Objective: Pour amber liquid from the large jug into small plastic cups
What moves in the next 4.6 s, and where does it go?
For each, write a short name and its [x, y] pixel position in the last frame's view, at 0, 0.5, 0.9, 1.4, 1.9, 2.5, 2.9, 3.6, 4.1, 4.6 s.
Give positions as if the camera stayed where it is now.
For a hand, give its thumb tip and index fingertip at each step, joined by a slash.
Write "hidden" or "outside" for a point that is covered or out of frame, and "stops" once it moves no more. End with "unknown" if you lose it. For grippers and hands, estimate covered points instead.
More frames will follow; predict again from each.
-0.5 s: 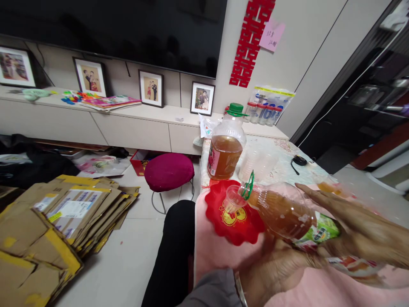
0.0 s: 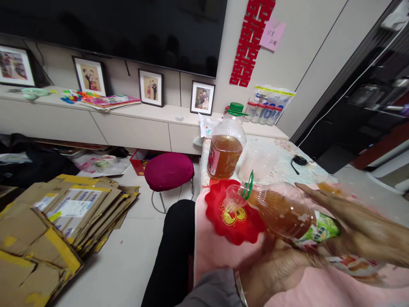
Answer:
left hand: [342, 263]/[326, 233] [352, 285]/[313, 217] [349, 282]/[311, 220] [352, 280]/[313, 215] [352, 281]/[315, 216] [352, 279]/[315, 217] [348, 279]/[314, 219] stops

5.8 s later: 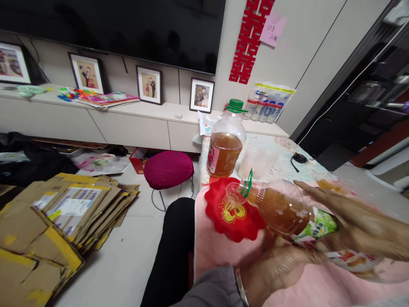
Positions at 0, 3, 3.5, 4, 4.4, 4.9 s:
large open jug with green handle: [304, 217] [303, 217] [306, 216] [323, 219] [353, 218] outside
left hand: [349, 278]/[312, 214] [346, 268]/[308, 214] [352, 267]/[309, 205] [355, 260]/[320, 206] [326, 241]/[317, 207] [302, 220]/[304, 231]
right hand: [313, 235]/[296, 184] [312, 231]/[297, 186] [312, 229]/[298, 186] [327, 241]/[318, 180] [365, 247]/[353, 191] outside

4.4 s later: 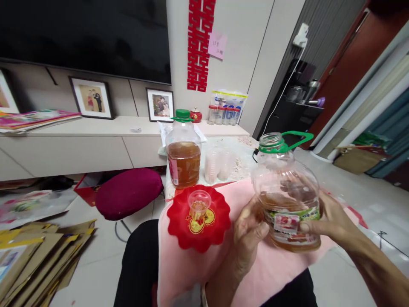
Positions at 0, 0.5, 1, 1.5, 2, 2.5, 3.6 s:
large open jug with green handle: [288, 198] [337, 192] [310, 190] [263, 173] [254, 174] stops
left hand: [270, 225]/[263, 195] [257, 210]/[263, 219] [262, 216]/[265, 226] [272, 220]/[275, 233] [270, 218]/[272, 230] [266, 221]/[271, 230] [211, 204]/[181, 180]
right hand: [297, 220]/[288, 174] [330, 207]/[359, 179] [304, 198]/[332, 178] [258, 183]/[279, 161] [249, 186]/[270, 163] [264, 206]/[265, 199] [260, 205]/[257, 208]

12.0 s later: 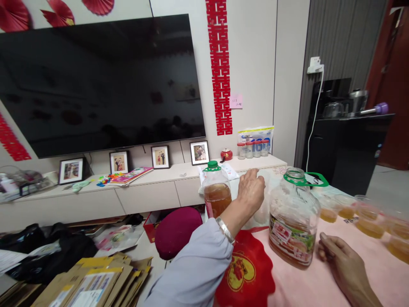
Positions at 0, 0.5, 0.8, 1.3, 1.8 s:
small clear plastic cup: hidden [249, 237] [248, 242] [246, 250] [241, 251]

